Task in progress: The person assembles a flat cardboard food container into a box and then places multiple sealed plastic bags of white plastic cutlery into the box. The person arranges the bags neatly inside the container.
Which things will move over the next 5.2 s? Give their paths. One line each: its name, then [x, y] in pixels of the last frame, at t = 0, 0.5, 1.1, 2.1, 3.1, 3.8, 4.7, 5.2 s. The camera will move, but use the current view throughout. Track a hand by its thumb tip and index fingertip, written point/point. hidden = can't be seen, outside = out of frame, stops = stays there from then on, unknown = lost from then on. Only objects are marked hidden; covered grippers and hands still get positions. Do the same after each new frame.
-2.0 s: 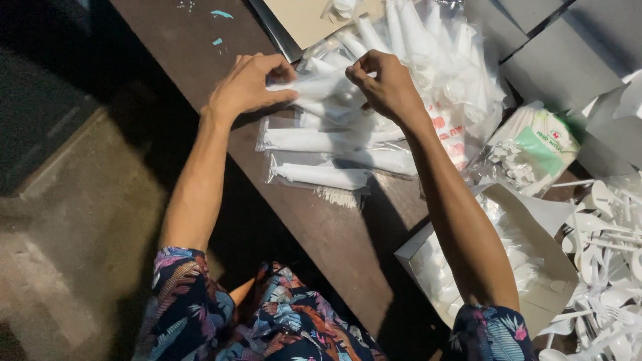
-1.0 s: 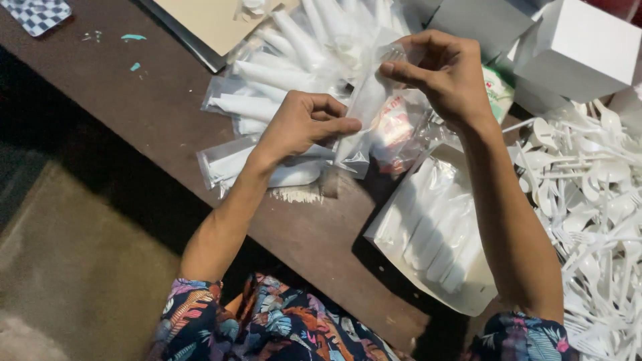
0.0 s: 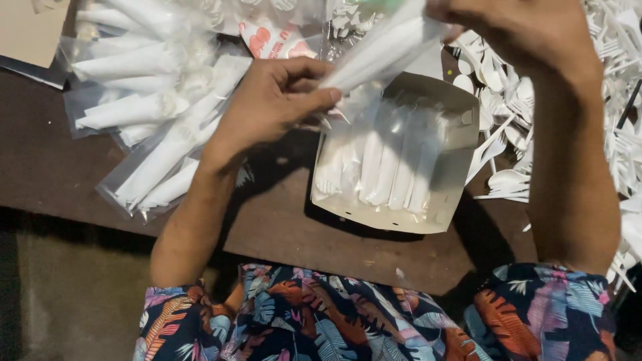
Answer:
clear bag of napkin-wrapped cutlery: [381, 52] [378, 145] [369, 152] [356, 155] stops
clear bag of napkin-wrapped cutlery: hidden hidden hidden hidden hidden [145, 102] [137, 96] [241, 67]
left hand: [338, 95]/[342, 76] [379, 92]/[387, 63] [374, 144]/[373, 107] [352, 123]/[353, 78] [264, 79]/[259, 66] [110, 105]/[105, 88] [157, 113]/[140, 92] [239, 105]/[237, 76]
right hand: [444, 17]/[459, 13] [387, 180]/[394, 146] [358, 184]/[377, 163] [363, 176]/[364, 121] [372, 151]/[376, 73] [163, 68]/[202, 83] [123, 56]/[148, 46] [260, 19]/[287, 7]

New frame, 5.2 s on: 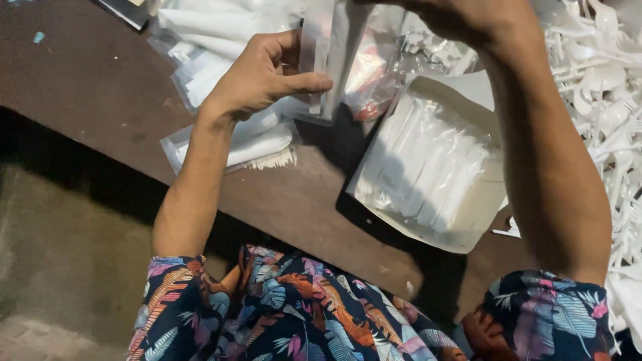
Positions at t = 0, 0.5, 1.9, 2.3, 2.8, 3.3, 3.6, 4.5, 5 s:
clear bag of napkin-wrapped cutlery: [339, 52] [383, 72] [428, 171] [435, 170] [420, 167] stops
left hand: [329, 86]/[333, 59] [348, 118]/[350, 89] [435, 146]/[449, 117] [424, 164]/[446, 134] [396, 168]/[423, 122] [398, 169]/[432, 127] [397, 169]/[417, 128] outside outside
right hand: [372, 13]/[396, 9] [437, 31]/[439, 25] [426, 215]/[442, 168] [444, 214]/[445, 169] [431, 189]/[428, 143] [414, 188]/[424, 141] [415, 186]/[431, 136] unknown

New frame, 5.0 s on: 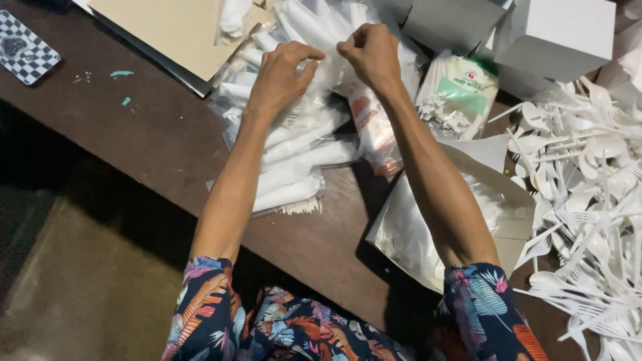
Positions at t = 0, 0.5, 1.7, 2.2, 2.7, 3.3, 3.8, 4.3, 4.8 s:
clear bag of napkin-wrapped cutlery: [329, 40] [348, 36] [458, 129] [477, 144] [490, 184] [463, 233] [457, 230] [445, 225] [445, 225]
left hand: [316, 64]/[323, 58] [347, 53]/outside [440, 161]/[431, 154] [465, 180]/[463, 160] [491, 150]/[478, 153] [474, 203]/[493, 185] [465, 211]/[478, 189] [460, 209]/[462, 192] [428, 160]/[435, 147]
right hand: [342, 47]/[351, 55] [393, 23]/[397, 5] [492, 104]/[497, 84] [528, 133]/[527, 125] [508, 222]/[530, 186] [464, 265]/[471, 226] [449, 256]/[466, 219] [446, 251]/[457, 218] [450, 240]/[454, 207]

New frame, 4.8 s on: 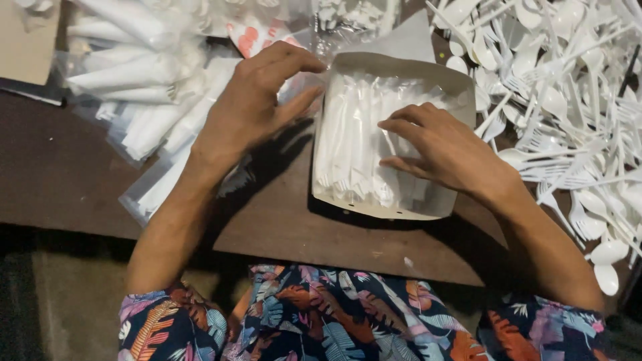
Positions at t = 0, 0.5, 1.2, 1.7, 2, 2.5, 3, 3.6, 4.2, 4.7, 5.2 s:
clear bag of napkin-wrapped cutlery: hidden hidden outside outside outside outside [378, 19] [386, 17] [392, 33] [396, 31] [403, 56]
left hand: [320, 89]/[321, 70] [177, 2]/outside [179, 9]/outside outside outside [325, 13]/[323, 4] [355, 76]/[338, 64] [367, 76]/[358, 68] [368, 96]/[359, 87] [365, 100]/[363, 82] [356, 19]/[345, 6]
right hand: [384, 166]/[381, 127] outside/[273, 0] outside outside outside outside outside outside outside outside [447, 94]/[456, 47]

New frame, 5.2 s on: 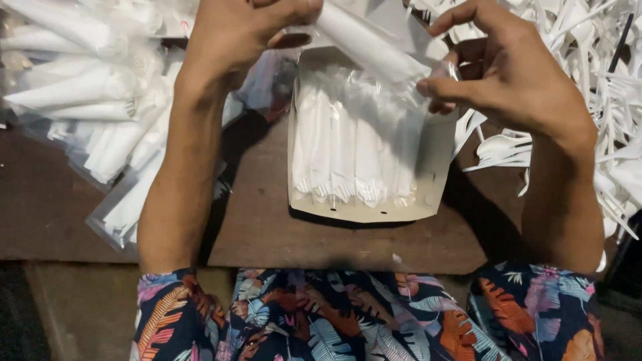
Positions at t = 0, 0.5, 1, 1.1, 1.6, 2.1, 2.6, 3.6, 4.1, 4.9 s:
clear bag of napkin-wrapped cutlery: [373, 48] [418, 130] [408, 124] [407, 126] [386, 136] [384, 141] [389, 140] stops
left hand: [316, 8]/outside [433, 72]/[417, 75] [408, 67]/[394, 47] [388, 97]/[370, 72] [368, 150]/[366, 90] [364, 170]/[337, 98] [349, 151]/[345, 82] [335, 160]/[351, 110] [317, 154]/[327, 108] [296, 115]/[294, 108]
right hand: [426, 88]/[433, 33] [438, 123]/[460, 57] [420, 116]/[447, 54] [419, 118]/[447, 56] [395, 130]/[414, 72] [396, 133]/[416, 73] [411, 150]/[409, 98] [390, 169]/[381, 132] [380, 173]/[366, 137] [334, 171]/[311, 149]

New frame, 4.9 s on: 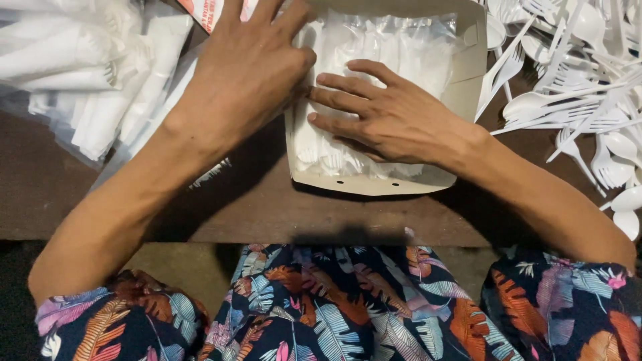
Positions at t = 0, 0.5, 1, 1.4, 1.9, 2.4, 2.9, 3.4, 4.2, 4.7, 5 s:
left hand: [294, 76]/[291, 67] [323, 101]/[328, 92] [346, 88]/[362, 79] [353, 116]/[383, 68] [308, 66]/[325, 13] [75, 11]/outside [98, 70]/[77, 48] unknown
right hand: [339, 140]/[312, 115] [389, 103]/[357, 87] [416, 133]/[370, 101] [430, 125]/[391, 98] [459, 105]/[418, 84] outside [351, 91]/[317, 78] [331, 130]/[304, 112] [347, 131]/[351, 50] [384, 103]/[421, 38] [384, 97]/[418, 46]

